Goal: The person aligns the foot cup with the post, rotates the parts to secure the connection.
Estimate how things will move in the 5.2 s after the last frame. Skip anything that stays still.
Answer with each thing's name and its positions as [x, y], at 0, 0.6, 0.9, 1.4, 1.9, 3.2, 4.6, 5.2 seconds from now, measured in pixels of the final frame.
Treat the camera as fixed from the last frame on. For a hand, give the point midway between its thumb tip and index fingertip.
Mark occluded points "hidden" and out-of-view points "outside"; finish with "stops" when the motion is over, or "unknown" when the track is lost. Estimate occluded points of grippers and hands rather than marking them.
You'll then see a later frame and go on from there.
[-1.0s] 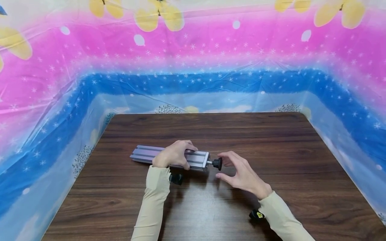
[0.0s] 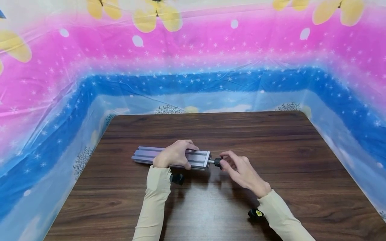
right hand: [214, 158] [215, 160] [215, 159] [214, 163] [214, 161] [213, 162] [212, 166] [214, 163]

